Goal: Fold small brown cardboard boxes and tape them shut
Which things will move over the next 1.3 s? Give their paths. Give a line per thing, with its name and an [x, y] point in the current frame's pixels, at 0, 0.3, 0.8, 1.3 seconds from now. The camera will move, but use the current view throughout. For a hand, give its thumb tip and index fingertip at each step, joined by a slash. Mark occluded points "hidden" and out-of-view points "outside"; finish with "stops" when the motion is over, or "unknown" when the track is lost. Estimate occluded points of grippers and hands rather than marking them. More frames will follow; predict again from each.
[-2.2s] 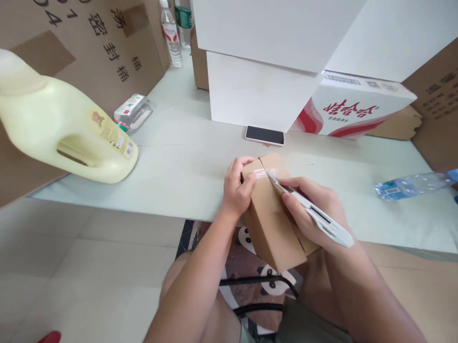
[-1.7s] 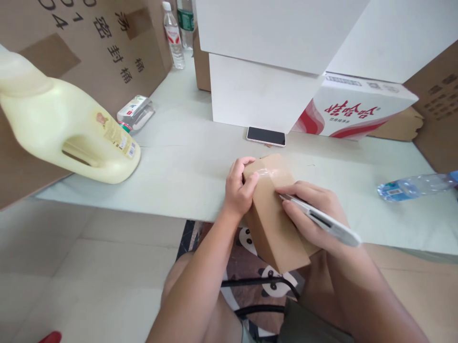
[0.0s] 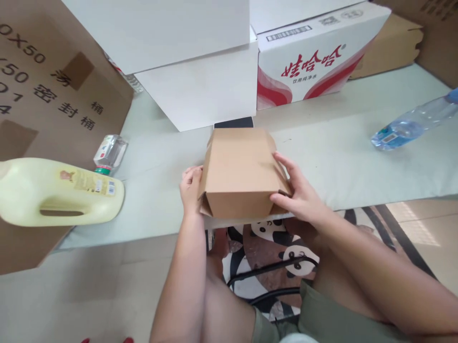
small brown cardboard box: [242, 171] [240, 155] [235, 158] [239, 158]
left hand: [198, 167]/[205, 170] [205, 173]/[200, 170] [191, 170]/[191, 175] [210, 181]/[194, 171]
right hand: [267, 198]/[271, 155] [260, 182]/[282, 146] [269, 174]/[272, 159] [283, 163]/[283, 152]

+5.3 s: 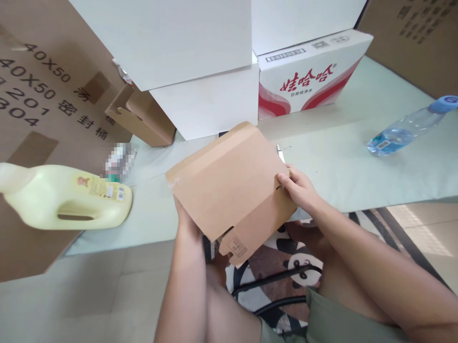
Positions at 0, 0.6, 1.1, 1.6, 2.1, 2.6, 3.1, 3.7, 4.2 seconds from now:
small brown cardboard box: [230, 193] [248, 217] [246, 214] [248, 215] [242, 191] [233, 171] [288, 133] outside outside
right hand: [276, 174]/[274, 180] [283, 171]/[276, 178] [280, 177]/[271, 190] [276, 172]/[276, 159] [283, 164]/[282, 162] [266, 182]/[267, 184] [312, 169]/[320, 169] outside outside

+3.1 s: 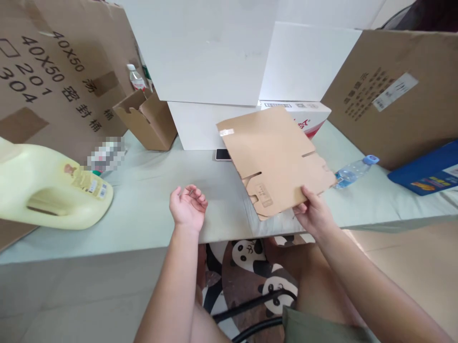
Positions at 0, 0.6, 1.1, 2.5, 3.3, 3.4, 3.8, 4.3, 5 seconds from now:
small brown cardboard box: [276, 160] [419, 121] [384, 98] hidden hidden hidden [328, 131] stops
small brown cardboard box: [147, 120] [147, 120] [147, 120] [157, 120] [155, 121] [144, 125] [190, 192] [245, 186] [242, 188]
left hand: [181, 186]/[191, 189] [196, 182]/[205, 186] [214, 178]/[222, 180] [153, 197]/[157, 200] [146, 198]/[150, 200] [137, 203]/[139, 207] [110, 208]/[115, 202] [196, 177]/[203, 170] [199, 180]/[213, 182]
right hand: [299, 186]/[302, 189] [426, 163]/[456, 157] [403, 118]/[407, 115] [152, 135]/[157, 121] [151, 134]/[152, 135] [148, 147]/[147, 148] [214, 196]/[220, 202] [274, 192]/[265, 186] [277, 197]/[264, 186]

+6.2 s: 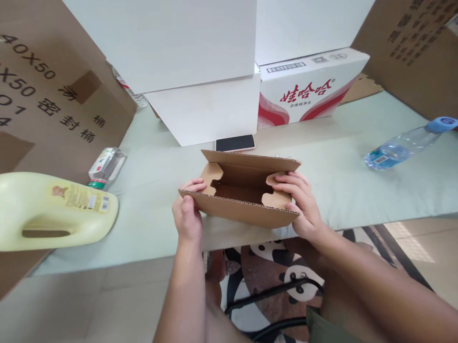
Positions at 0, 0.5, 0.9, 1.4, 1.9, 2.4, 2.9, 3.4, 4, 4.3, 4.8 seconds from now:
small brown cardboard box: [243, 189] [243, 189] [242, 189] [246, 196] [233, 182] [260, 179] [255, 181] [238, 194] [233, 213] [233, 211] [237, 205]
left hand: [183, 194]/[204, 187] [183, 195]/[204, 188] [184, 194]/[205, 191] [203, 188]/[205, 179] [185, 189]/[187, 184] [234, 201]/[247, 224] [241, 203]/[239, 227] [197, 185]/[192, 176] stops
right hand: [287, 202]/[270, 189] [287, 202]/[271, 189] [285, 201]/[295, 171] [294, 199]/[278, 192] [278, 198]/[275, 165] [307, 193]/[292, 173] [285, 194]/[274, 186] [274, 204]/[260, 203] [272, 213]/[255, 215] [274, 208]/[254, 208] [274, 205]/[258, 205]

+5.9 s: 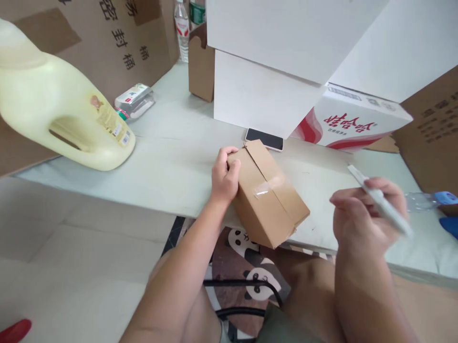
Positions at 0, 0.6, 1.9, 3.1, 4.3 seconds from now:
white utility knife: [381, 201] [323, 221] [320, 223] [305, 220] [310, 178]
small brown cardboard box: [268, 194] [262, 194] [262, 193] [260, 193] [248, 176]
right hand: [344, 196]/[357, 189] [299, 209]/[294, 205] [300, 209]/[293, 209] [291, 206]/[284, 205] [299, 206]/[276, 196]

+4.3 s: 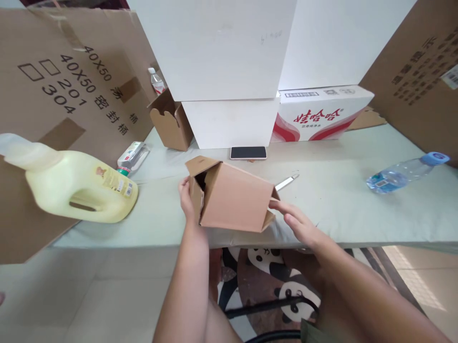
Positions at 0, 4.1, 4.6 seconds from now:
small brown cardboard box: [233, 195] [366, 116] [366, 116]
right hand: [282, 211]/[264, 206] [435, 115]/[441, 114] [291, 130]/[290, 126]

